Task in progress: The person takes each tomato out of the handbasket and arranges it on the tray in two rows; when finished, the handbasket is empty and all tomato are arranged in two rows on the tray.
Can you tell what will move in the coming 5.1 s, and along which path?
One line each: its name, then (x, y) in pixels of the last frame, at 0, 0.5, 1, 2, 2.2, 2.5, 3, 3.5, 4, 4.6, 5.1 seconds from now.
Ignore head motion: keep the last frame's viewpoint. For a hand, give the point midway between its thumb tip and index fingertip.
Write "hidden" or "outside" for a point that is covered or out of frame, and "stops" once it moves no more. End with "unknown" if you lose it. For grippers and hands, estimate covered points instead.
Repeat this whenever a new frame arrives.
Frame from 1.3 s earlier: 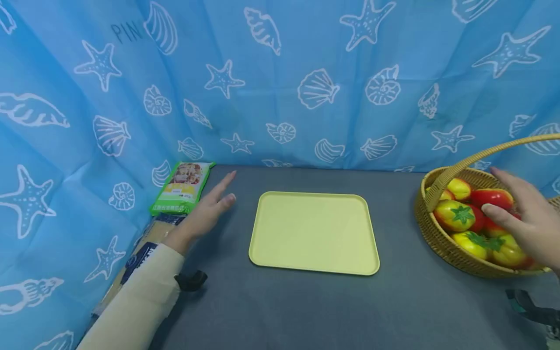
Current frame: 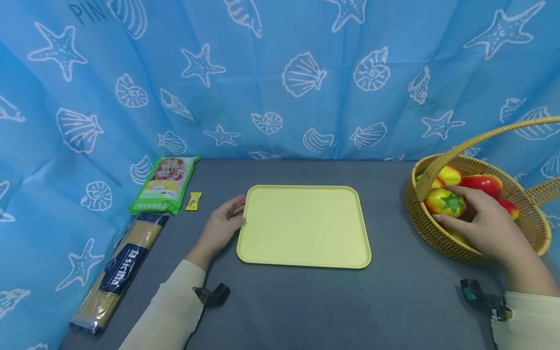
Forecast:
yellow-red tomato: (444, 203) (450, 200) (458, 195) (434, 196) (418, 200) (386, 210) (332, 228) (305, 214) (285, 202) (268, 192) (260, 189)
right hand: (446, 201) (453, 199) (461, 194) (438, 199) (422, 203) (387, 212) (336, 231) (306, 217) (286, 204) (270, 192) (263, 189)

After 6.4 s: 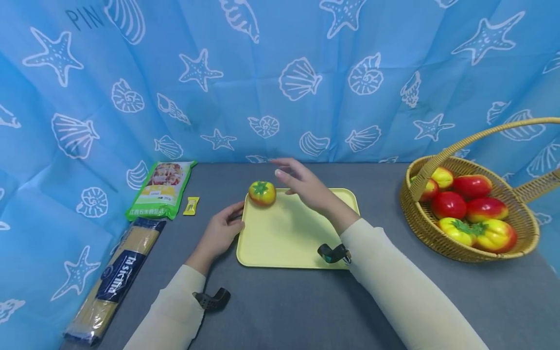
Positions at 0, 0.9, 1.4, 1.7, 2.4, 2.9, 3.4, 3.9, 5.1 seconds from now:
right hand: (279, 167) (341, 179) (401, 171) (440, 162) (510, 152) (511, 157) (476, 158) (454, 164) (431, 188)

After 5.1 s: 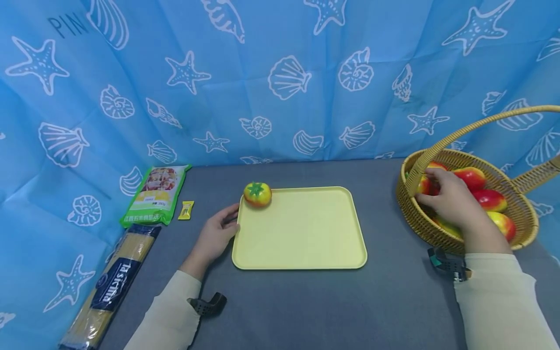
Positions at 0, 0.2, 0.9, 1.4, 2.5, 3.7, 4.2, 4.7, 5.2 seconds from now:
yellow-red tomato: (423, 184) (423, 184) (428, 181) (436, 175) (490, 160) (411, 165) (354, 179) (314, 196) (291, 190)
right hand: (427, 183) (425, 185) (429, 178) (439, 171) (495, 153) (414, 168) (358, 180) (316, 198) (294, 192)

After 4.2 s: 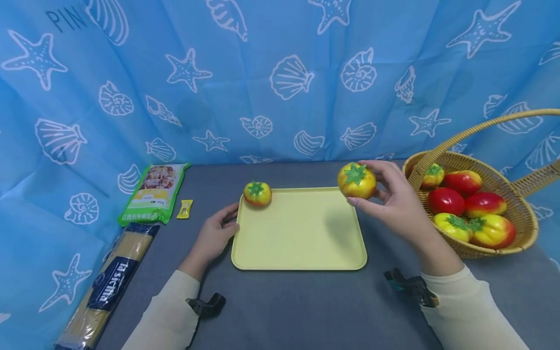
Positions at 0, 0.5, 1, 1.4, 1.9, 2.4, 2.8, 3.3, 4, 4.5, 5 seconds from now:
yellow-red tomato: (356, 181) (315, 197) (292, 191) (284, 192) stops
right hand: (360, 182) (317, 199) (295, 193) (287, 192) (286, 193) (288, 193) (292, 185) (308, 174) (348, 185) (398, 196) (457, 187)

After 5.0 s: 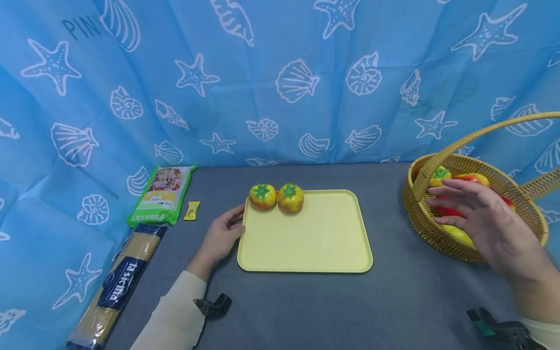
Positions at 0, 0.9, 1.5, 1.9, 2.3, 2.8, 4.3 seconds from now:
yellow-red tomato: (438, 177) (438, 177) (438, 177) (438, 177) (438, 177) (435, 172) (451, 163)
right hand: (464, 190) (483, 149) (479, 133) (466, 134) (447, 146) (434, 159) (446, 158)

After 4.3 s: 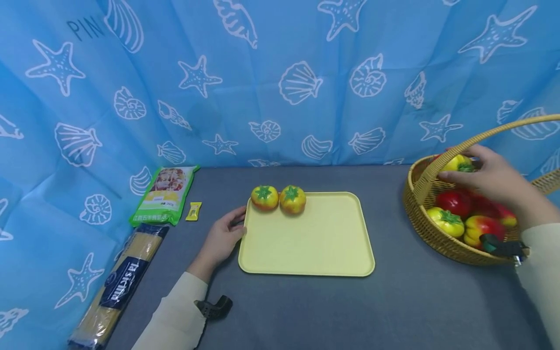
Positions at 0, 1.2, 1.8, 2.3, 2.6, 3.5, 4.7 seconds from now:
yellow-red tomato: (456, 167) (486, 184) (432, 199) (380, 211) (358, 214) (327, 199) (318, 198)
right hand: (451, 162) (486, 177) (432, 199) (380, 213) (359, 212) (326, 196) (318, 193)

